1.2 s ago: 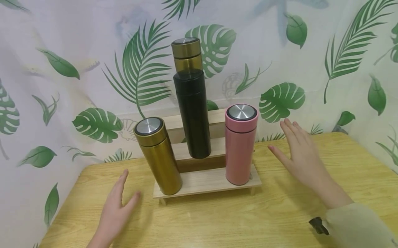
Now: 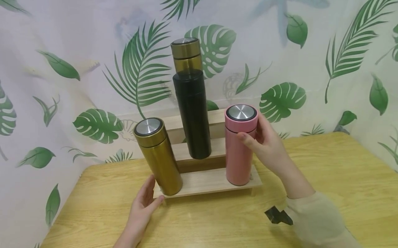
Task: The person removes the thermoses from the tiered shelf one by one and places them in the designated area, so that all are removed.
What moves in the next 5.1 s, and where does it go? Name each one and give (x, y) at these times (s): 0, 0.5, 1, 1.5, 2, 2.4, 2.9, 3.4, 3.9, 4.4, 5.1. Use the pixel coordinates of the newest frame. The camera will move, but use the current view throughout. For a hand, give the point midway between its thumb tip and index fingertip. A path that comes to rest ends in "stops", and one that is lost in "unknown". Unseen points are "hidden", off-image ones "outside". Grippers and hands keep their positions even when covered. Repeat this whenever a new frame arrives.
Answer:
pink thermos: (240, 147) (242, 147) (264, 144) (288, 137) (304, 128) stops
right hand: (243, 122) (248, 122) (267, 115) (290, 108) (309, 103) (312, 104) (314, 106) (302, 97) (213, 123) (164, 131) (162, 132)

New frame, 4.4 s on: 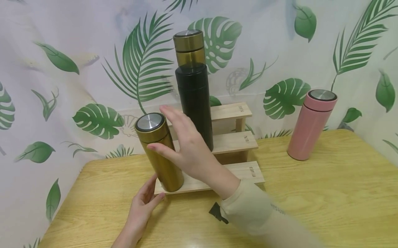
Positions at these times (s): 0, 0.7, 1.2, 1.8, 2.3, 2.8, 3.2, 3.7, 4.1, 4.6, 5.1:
gold thermos: (160, 154) (162, 154) (169, 156) (221, 152) (277, 130) (283, 130) (277, 126) stops
right hand: (166, 127) (164, 129) (173, 136) (222, 126) (279, 100) (285, 98) (282, 100) (285, 101) (286, 99) (269, 93) (212, 86)

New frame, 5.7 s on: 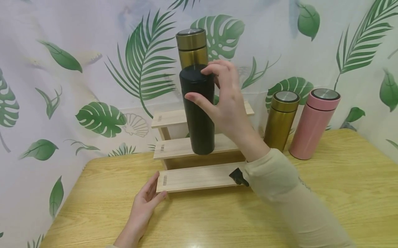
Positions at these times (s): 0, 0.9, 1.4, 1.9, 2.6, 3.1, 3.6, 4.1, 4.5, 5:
black thermos: (200, 111) (208, 115) (270, 132) (320, 142) (325, 145) (326, 147) (328, 138) stops
right hand: (201, 89) (217, 92) (275, 101) (324, 108) (334, 113) (332, 116) (335, 106) (255, 83) (217, 54) (197, 43)

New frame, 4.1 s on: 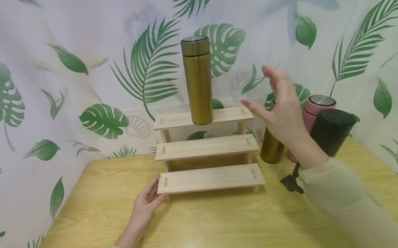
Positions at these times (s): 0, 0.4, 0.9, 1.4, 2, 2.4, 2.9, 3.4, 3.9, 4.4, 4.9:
gold thermos: (198, 81) (198, 81) (198, 81) (198, 82) (207, 84) (218, 92) (277, 117) (287, 136) (281, 145) (281, 147) (280, 148)
right hand: (255, 88) (219, 60) (200, 49) (199, 56) (216, 61) (232, 72) (279, 90) (286, 110) (283, 118) (284, 119) (276, 125)

